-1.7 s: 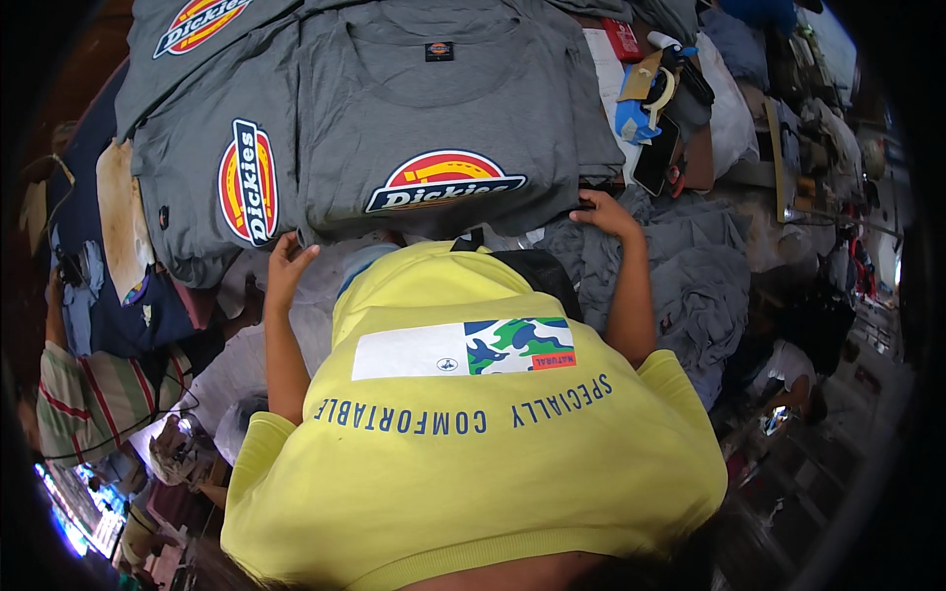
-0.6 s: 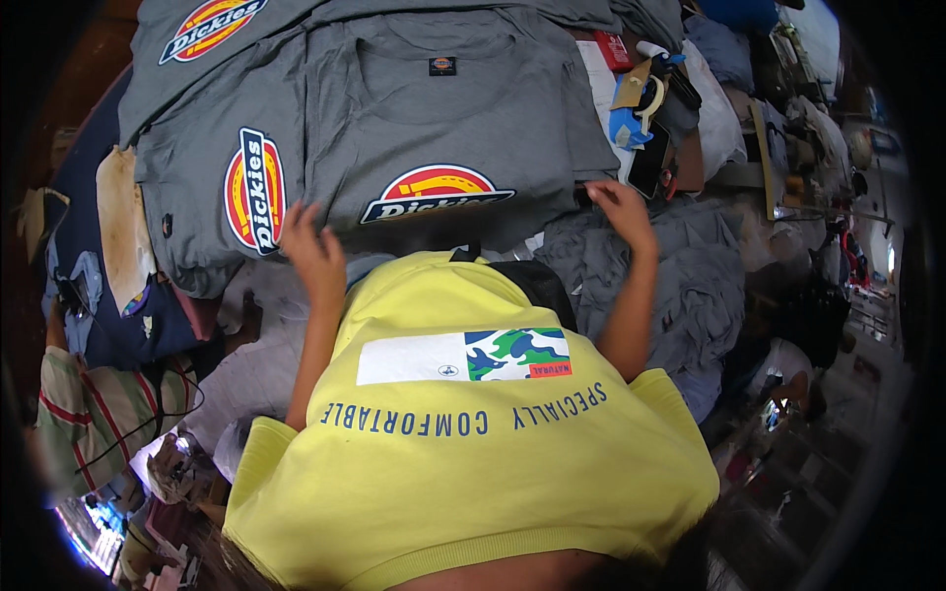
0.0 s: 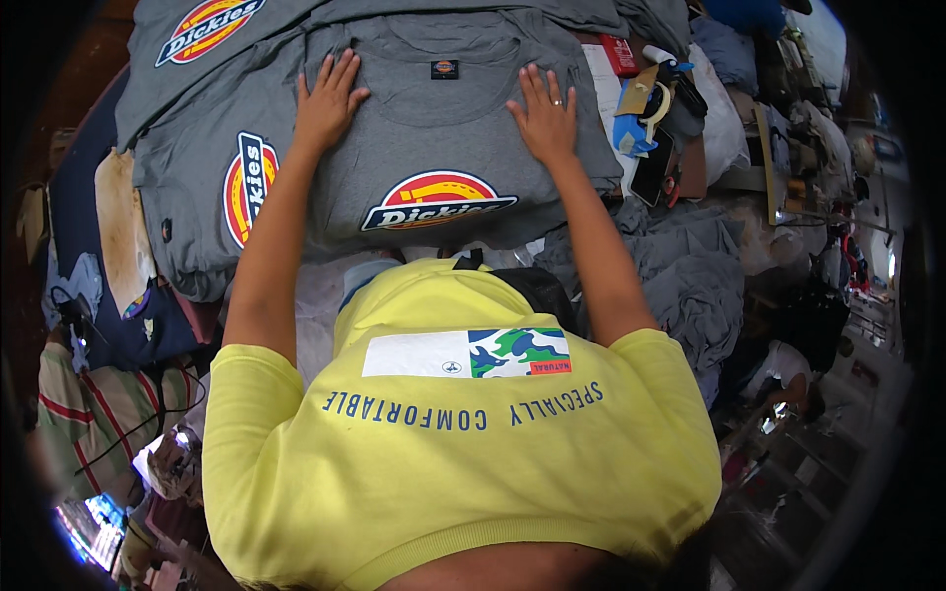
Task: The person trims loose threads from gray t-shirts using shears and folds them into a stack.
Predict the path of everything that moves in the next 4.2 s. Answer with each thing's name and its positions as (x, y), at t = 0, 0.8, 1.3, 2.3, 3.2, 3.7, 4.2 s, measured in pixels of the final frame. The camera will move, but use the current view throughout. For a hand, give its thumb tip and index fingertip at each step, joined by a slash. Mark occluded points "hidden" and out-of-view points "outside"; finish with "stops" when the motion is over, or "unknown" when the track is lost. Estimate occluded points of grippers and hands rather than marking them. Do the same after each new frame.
gray Dickies t-shirt: (440, 148) (436, 141) (437, 136) (436, 125) (432, 135) (436, 136) (432, 144)
left hand: (364, 92)/(355, 58) (346, 38)/(329, 40) (344, 39)/(326, 39) unknown
right hand: (510, 106)/(526, 73) (525, 48)/(533, 40) (521, 35)/(530, 35) (494, 28)/(518, 32) (493, 24)/(512, 22) (492, 23)/(512, 23) (592, 47)/(599, 49)

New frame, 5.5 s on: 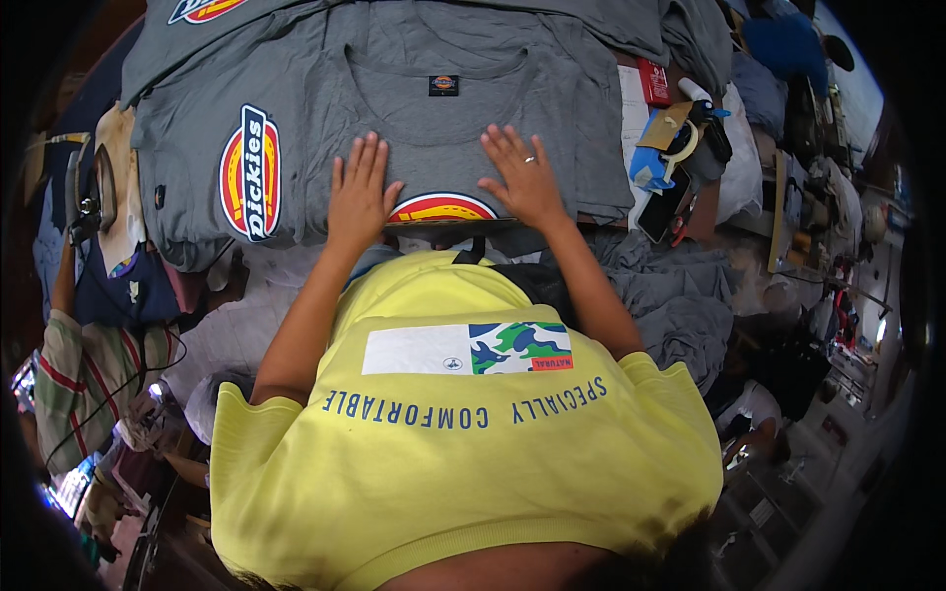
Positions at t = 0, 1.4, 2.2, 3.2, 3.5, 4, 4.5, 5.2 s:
left hand: (393, 176)/(383, 139) (562, 215)/(578, 160) unknown
right hand: (483, 179)/(490, 135) (529, 60)/(547, 51) (523, 39)/(537, 33) (523, 35)/(543, 39) (531, 44)/(545, 43) (536, 34)/(548, 30) (571, 45)/(582, 49) (591, 71)/(569, 82)

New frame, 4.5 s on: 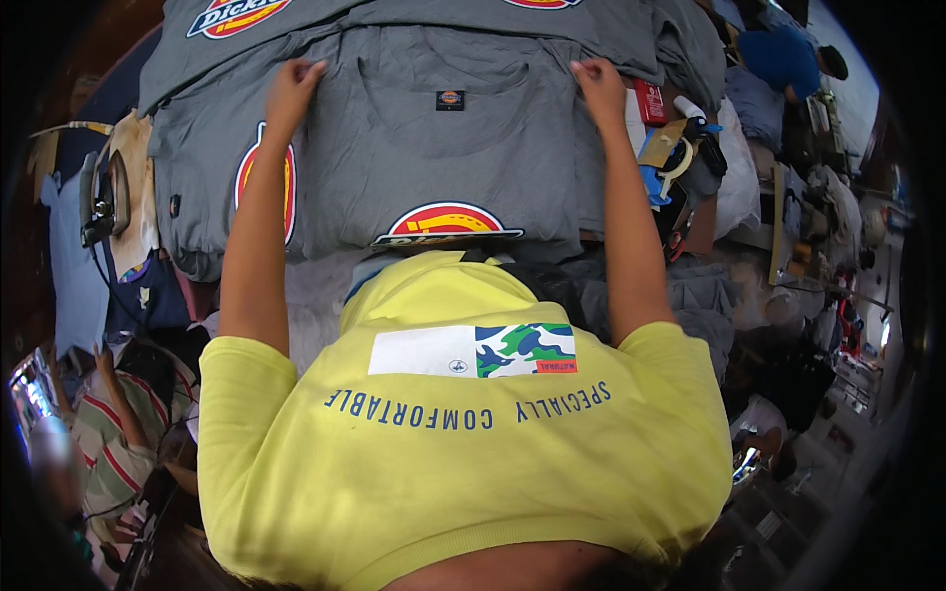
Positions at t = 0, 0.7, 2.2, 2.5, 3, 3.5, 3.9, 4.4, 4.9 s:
gray Dickies t-shirt: (446, 163) (445, 164) (444, 179) (447, 203) (439, 228) (446, 148) (448, 127) (442, 137) (442, 151)
left hand: (323, 68)/(311, 74) (306, 90)/(324, 101) (483, 270)/(497, 227) (489, 297)/(500, 257) unknown
right hand: (569, 68)/(580, 70) (588, 92)/(568, 103) (502, 257)/(457, 175) (486, 266)/(451, 228) (838, 128)/(809, 90) unknown

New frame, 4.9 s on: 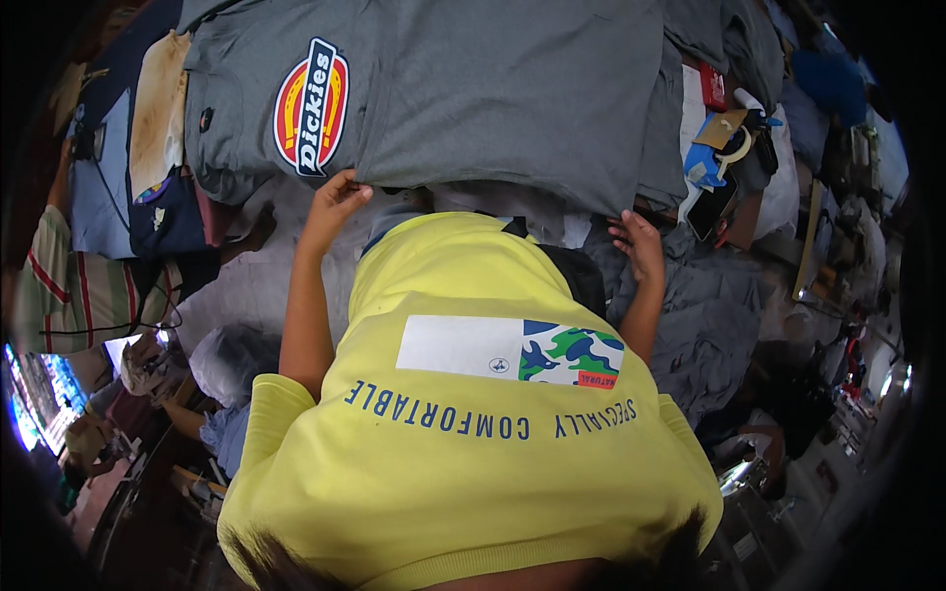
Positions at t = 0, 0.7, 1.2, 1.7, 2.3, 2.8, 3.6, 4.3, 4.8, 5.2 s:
gray Dickies t-shirt: (506, 92) (508, 106) (520, 95) (528, 85) (512, 78) (524, 67) (514, 59) (510, 70) (506, 66) (523, 55)
left hand: (368, 192)/(367, 178) (342, 180)/(348, 172) (342, 179)/(340, 173) (333, 178)/(331, 174) (338, 179)/(336, 176) (313, 96)/(310, 92) outside outside outside outside
right hand: (625, 211)/(616, 215) (631, 215)/(620, 215) (621, 215)/(609, 215) (611, 216)/(605, 213) (640, 150)/(649, 129) (644, 83)/(652, 66) (644, 40)/(677, 21) (678, 57)/(681, 54) (635, 138)/(638, 146) (594, 243)/(595, 229)

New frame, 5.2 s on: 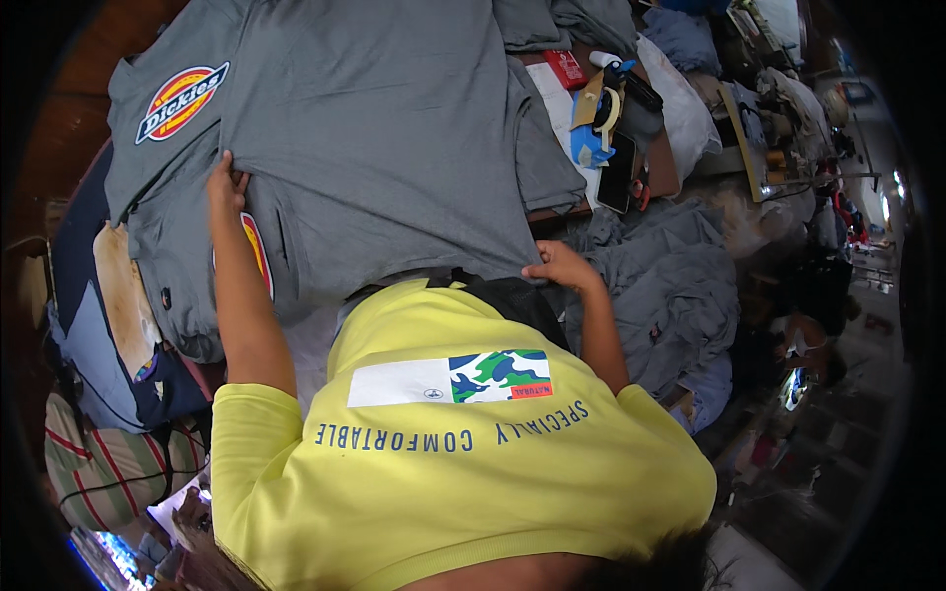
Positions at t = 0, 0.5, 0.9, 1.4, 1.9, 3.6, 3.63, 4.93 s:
gray Dickies t-shirt: (387, 140) (384, 168) (372, 261) (342, 155) (288, 201) hidden hidden (140, 195)
gray Dickies t-shirt: hidden hidden hidden (364, 162) (364, 162) (364, 162) (364, 162) (405, 162)
left hand: (228, 148)/(231, 151) (191, 268)/(182, 237) (189, 319)/(186, 305) (225, 224)/(224, 227) (133, 254)/(124, 254) unknown
right hand: (523, 271)/(521, 257) (733, 322)/(734, 274) (726, 234)/(712, 220) (519, 168)/(520, 170) (516, 161)/(527, 135) unknown

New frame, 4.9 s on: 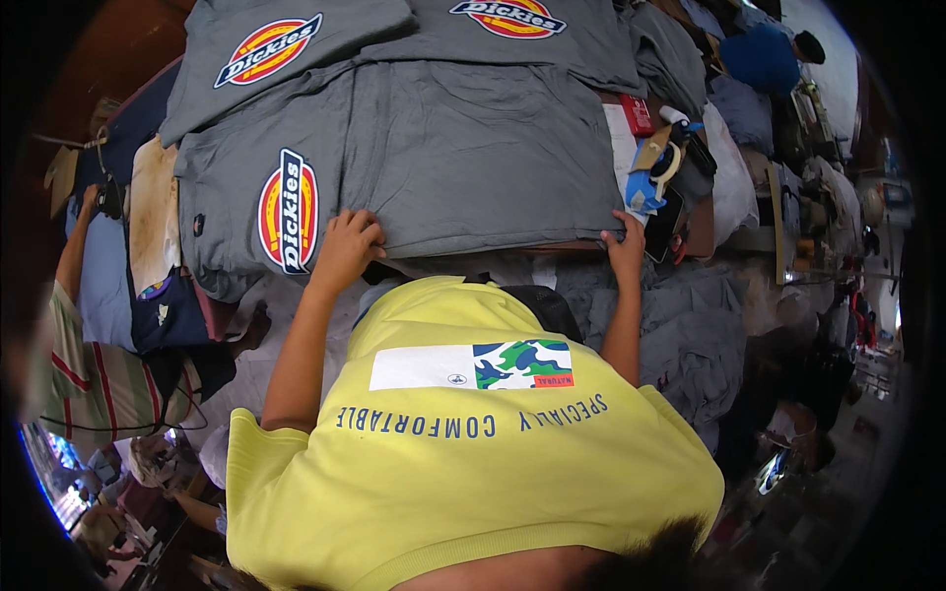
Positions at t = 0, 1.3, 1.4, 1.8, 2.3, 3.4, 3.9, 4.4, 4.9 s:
gray Dickies t-shirt: (480, 160) (508, 156) (491, 185) (456, 167) (437, 181) (447, 164) (453, 167) (456, 158) (434, 141)
metal shears: (678, 245) hidden hidden hidden hidden (685, 231) (700, 256) (511, 206) (452, 205)
right hand: (606, 232)/(619, 212) (828, 125)/(839, 136) (757, 72)/(770, 81) (603, 108)/(606, 99) (587, 228)/(592, 229) (671, 232)/(685, 233) (701, 246)/(708, 244) (526, 229)/(524, 201) (464, 236)/(469, 194)

